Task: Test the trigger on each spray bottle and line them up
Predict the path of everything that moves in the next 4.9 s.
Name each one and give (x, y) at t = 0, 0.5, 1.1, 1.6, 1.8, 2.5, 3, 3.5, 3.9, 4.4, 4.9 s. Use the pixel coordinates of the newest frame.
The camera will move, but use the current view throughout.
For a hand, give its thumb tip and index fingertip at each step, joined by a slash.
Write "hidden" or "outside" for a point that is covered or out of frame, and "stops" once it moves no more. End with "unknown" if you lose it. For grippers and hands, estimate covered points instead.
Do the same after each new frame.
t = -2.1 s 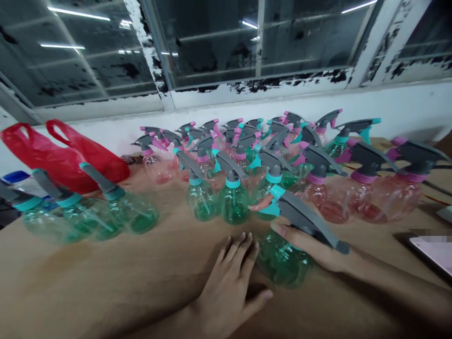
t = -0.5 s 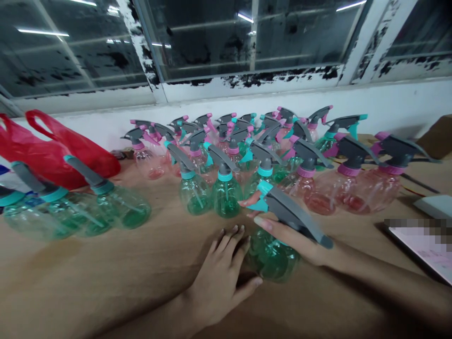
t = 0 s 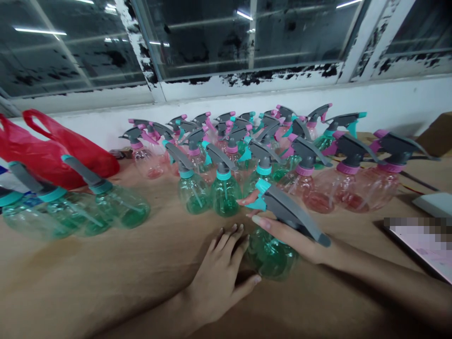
right hand: (255, 222)/(246, 205) (256, 222)/(247, 207) (255, 218)/(259, 224) (255, 223)/(249, 206) (256, 224)/(249, 205) (257, 224)/(250, 206) (255, 223)/(249, 206) (255, 224)/(249, 206) (258, 219)/(260, 221) (256, 222)/(249, 207) (256, 221)/(250, 207)

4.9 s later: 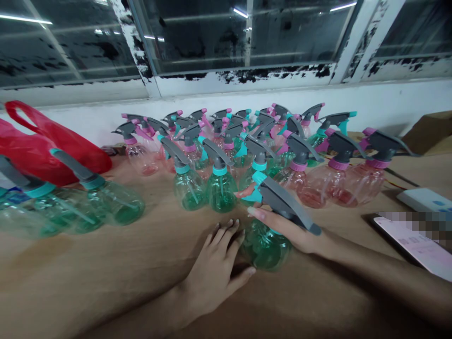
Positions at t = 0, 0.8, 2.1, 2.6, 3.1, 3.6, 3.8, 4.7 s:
left hand: (253, 270)/(246, 237) (253, 270)/(246, 238) (253, 270)/(246, 235) (252, 270)/(246, 235) (253, 269)/(247, 236) (253, 270)/(246, 235) (253, 270)/(247, 234) (253, 274)/(243, 228)
right hand: (251, 214)/(245, 201) (250, 214)/(244, 199) (252, 212)/(247, 199) (252, 212)/(246, 198) (252, 213)/(247, 198) (252, 213)/(246, 198) (252, 210)/(250, 210) (252, 214)/(244, 198)

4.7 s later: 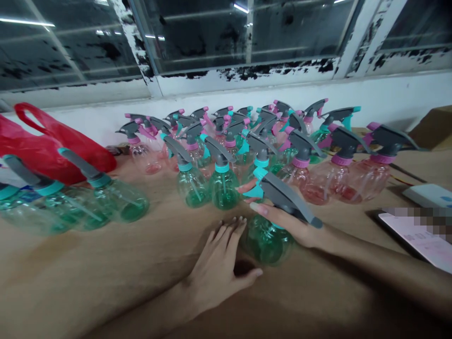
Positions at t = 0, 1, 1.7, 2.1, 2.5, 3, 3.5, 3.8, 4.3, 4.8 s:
green spray bottle with grey and teal head: (273, 228) (144, 221) (148, 194) (148, 189) (151, 185) stops
green spray bottle with grey and teal head: (189, 175) (189, 175) (189, 175) (187, 179) (186, 183) (205, 232) (247, 233) (268, 231) (274, 227) (271, 222)
left hand: (256, 269)/(246, 224) (150, 239)/(139, 221) (147, 209)/(137, 193) (146, 203)/(138, 186) (140, 218)/(133, 196) (216, 276)/(190, 222) (257, 279)/(230, 226) (282, 278)/(255, 221) (283, 275)/(262, 212) (250, 266)/(245, 228)
right hand: (254, 209)/(246, 194) (101, 229)/(115, 191) (164, 150)/(181, 139) (171, 157)/(178, 142) (171, 160)/(171, 147) (182, 210)/(185, 197) (260, 271)/(248, 196) (254, 236)/(243, 197) (262, 210)/(256, 195) (254, 202)/(246, 189)

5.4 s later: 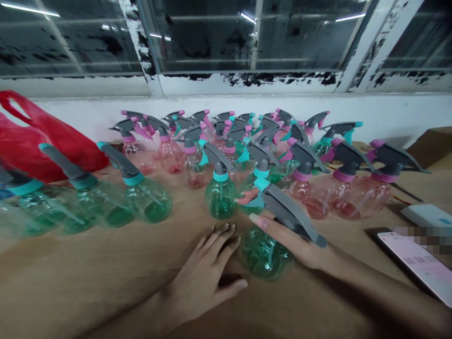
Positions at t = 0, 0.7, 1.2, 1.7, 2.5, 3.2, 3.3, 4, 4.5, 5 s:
right hand: (252, 220)/(245, 203) (252, 220)/(246, 208) (256, 220)/(254, 219) (254, 215)/(247, 203) (254, 217)/(247, 203) (254, 219)/(249, 206) stops

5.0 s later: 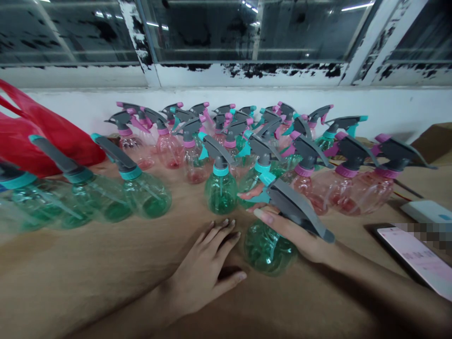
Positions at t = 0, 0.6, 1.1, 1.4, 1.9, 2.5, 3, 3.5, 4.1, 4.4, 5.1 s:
right hand: (257, 217)/(250, 202) (256, 216)/(249, 202) (257, 217)/(250, 201) (258, 216)/(250, 203) (257, 219)/(255, 212) (258, 222)/(251, 204) (255, 221)/(250, 204) (256, 223)/(250, 204) (255, 221)/(250, 204) (259, 216)/(258, 215) (259, 220)/(251, 203)

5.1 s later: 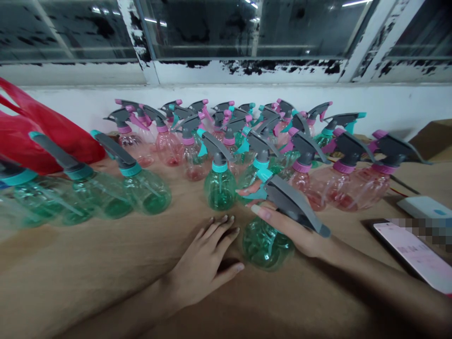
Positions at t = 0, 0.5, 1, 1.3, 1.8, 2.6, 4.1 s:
green spray bottle with grey and teal head: (272, 230) (272, 230) (272, 230) (272, 230) (273, 231) (276, 233) (180, 196)
left hand: (242, 266)/(240, 232) (242, 267)/(241, 232) (242, 267)/(241, 232) (242, 266)/(240, 232) (241, 266)/(240, 232) (242, 265)/(240, 232) (182, 218)/(167, 192)
right hand: (256, 214)/(249, 198) (255, 214)/(248, 197) (254, 212)/(247, 196) (255, 212)/(249, 198) (257, 210)/(253, 206) (258, 212)/(251, 196) (174, 184)/(179, 155)

